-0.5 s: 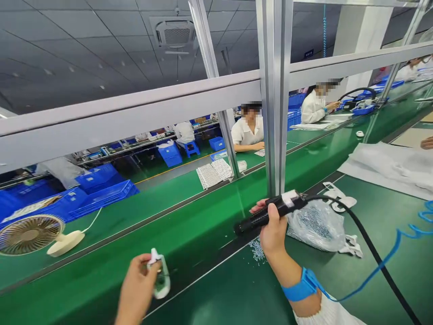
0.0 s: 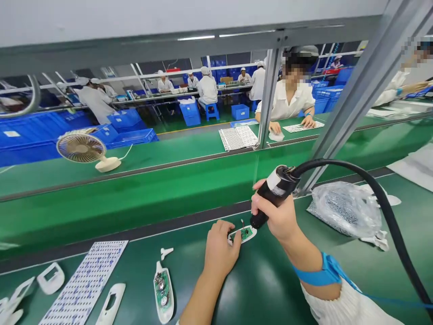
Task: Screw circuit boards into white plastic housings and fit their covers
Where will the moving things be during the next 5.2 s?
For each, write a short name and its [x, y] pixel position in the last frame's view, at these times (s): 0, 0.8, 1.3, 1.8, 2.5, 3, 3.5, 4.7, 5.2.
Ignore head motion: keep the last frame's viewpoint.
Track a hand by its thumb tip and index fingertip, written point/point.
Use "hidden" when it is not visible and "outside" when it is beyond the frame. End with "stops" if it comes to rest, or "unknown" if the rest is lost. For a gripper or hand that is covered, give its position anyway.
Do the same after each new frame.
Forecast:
black electric screwdriver: [272, 197] [264, 201] hidden hidden [265, 200] [263, 200] [261, 200] [269, 204] [258, 231]
left hand: [237, 231]/[236, 230] [247, 239]/[245, 234] unknown
right hand: [254, 195]/[255, 189] [244, 202]/[247, 195] unknown

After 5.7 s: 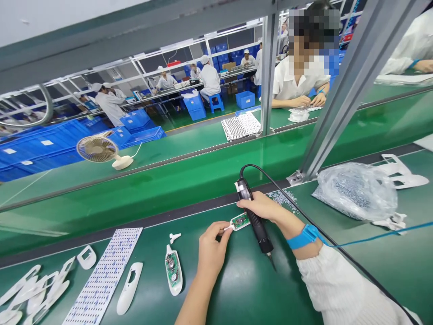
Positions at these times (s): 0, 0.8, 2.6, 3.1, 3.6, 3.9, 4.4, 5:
black electric screwdriver: [254, 217] hidden hidden hidden hidden [237, 199] [223, 214] [223, 214]
white housing with circuit board: [239, 222] [244, 224] [247, 169] stops
white plastic cover with window: [129, 288] [129, 288] [129, 288] [129, 288] [129, 288] [129, 288] [137, 285] [144, 280]
left hand: [231, 227]/[233, 226] [232, 224]/[232, 225] outside outside [177, 261]/[162, 255] [178, 262]/[170, 257] [137, 286]/[131, 280] [144, 282]/[136, 277]

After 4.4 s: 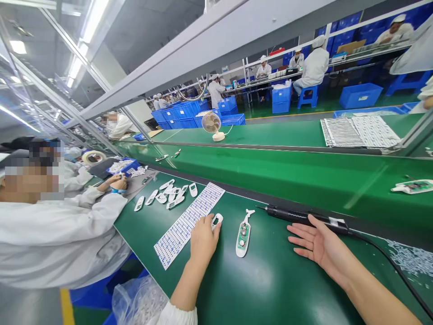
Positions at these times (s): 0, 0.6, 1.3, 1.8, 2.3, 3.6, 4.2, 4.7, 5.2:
white housing with circuit board: [243, 236] [243, 236] [243, 236] [244, 226] [252, 227] [284, 220] [286, 227] [292, 223] [277, 229]
white plastic cover with window: [216, 221] [220, 221] [225, 221] [241, 226] [251, 228] [288, 218] [288, 224] [292, 220] [277, 227]
left hand: [217, 222]/[213, 216] [220, 223]/[216, 216] [225, 221]/[222, 217] [245, 225]/[240, 221] [255, 230]/[251, 220] [278, 223]/[282, 214] [279, 223]/[283, 221] [277, 220]/[278, 216] [267, 208]/[272, 209]
right hand: [304, 216]/[293, 223] [286, 234]/[281, 230] [286, 234]/[280, 228] [286, 234]/[280, 228] [285, 231]/[278, 227] [291, 217]/[278, 210] [288, 226]/[279, 219] [303, 224]/[294, 215] [284, 230]/[278, 237]

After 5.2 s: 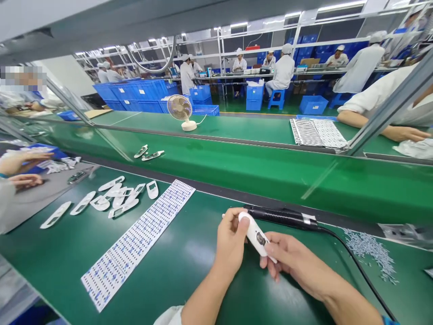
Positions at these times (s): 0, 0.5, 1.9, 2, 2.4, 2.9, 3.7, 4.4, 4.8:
black electric screwdriver: [283, 218] [283, 218] [283, 218] [283, 218] [283, 218] [283, 218] [283, 218] [293, 211] outside
white housing with circuit board: [256, 237] [270, 238] [261, 234] [265, 241] [268, 244] [274, 228] [325, 167] [408, 178] [408, 178]
white plastic cover with window: [256, 237] [268, 236] [262, 233] [265, 240] [268, 243] [274, 226] [328, 166] [408, 178] [408, 178]
white housing with circuit board: [153, 155] [153, 155] [153, 155] [153, 155] [153, 155] [153, 155] [153, 155] [153, 155] [213, 168]
left hand: [247, 215]/[250, 214] [269, 245]/[281, 235] [258, 221]/[268, 236] [263, 226]/[271, 245] [263, 224]/[278, 242] [265, 238]/[265, 222] [304, 162]/[297, 166] [282, 217]/[282, 205] [245, 161]/[245, 159]
right hand: [265, 240]/[257, 246] [273, 244]/[265, 271] [281, 235]/[269, 211] [279, 242]/[265, 221] [280, 239]/[270, 230] [301, 225]/[292, 215] [267, 224]/[268, 236] [279, 215]/[273, 225] outside

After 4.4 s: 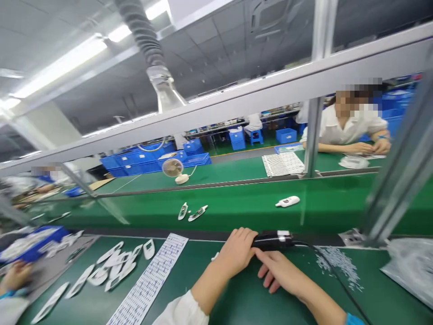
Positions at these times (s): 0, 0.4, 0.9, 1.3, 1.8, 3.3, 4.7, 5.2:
black electric screwdriver: [268, 240] [353, 230] [354, 221] [345, 225] [345, 225] [321, 232] [327, 234] [318, 233]
white housing with circuit board: [198, 213] [197, 217] [215, 205] [276, 255] [274, 258] [281, 266] [279, 266] [282, 268]
left hand: [259, 249]/[258, 237] [223, 205]/[225, 203] [218, 207]/[217, 205] [271, 248]/[267, 248] [284, 266]/[286, 259] [285, 272]/[284, 263] [292, 278]/[285, 262] [286, 274]/[284, 266]
right hand: [254, 246]/[254, 259] [355, 216]/[345, 208] [331, 204]/[334, 204] [323, 210]/[327, 209] [316, 215]/[313, 214] [281, 230]/[283, 226] [283, 232]/[284, 228] [280, 230]/[282, 229]

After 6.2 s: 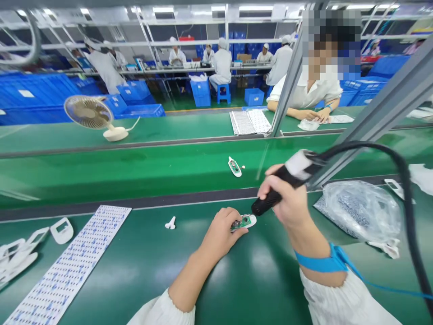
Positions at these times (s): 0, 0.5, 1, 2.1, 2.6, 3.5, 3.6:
black electric screwdriver: [284, 183] [340, 169] [342, 168] [355, 167] [331, 168] [300, 180] [297, 180]
white housing with circuit board: [244, 222] [239, 148] [262, 153] stops
white housing with circuit board: [235, 167] [235, 167] [235, 167] [235, 167] [266, 163] [255, 214] [257, 215]
left hand: [245, 226]/[241, 220] [225, 159]/[220, 156] [217, 161]/[219, 157] [258, 160]/[271, 158] [271, 161]/[271, 159] [262, 224]/[261, 221] [260, 222]/[258, 225]
right hand: [275, 175]/[275, 174] [324, 157]/[322, 161] [323, 156]/[322, 160] [337, 153]/[333, 158] [314, 156]/[313, 162] [287, 176]/[283, 174] [283, 179]/[279, 177]

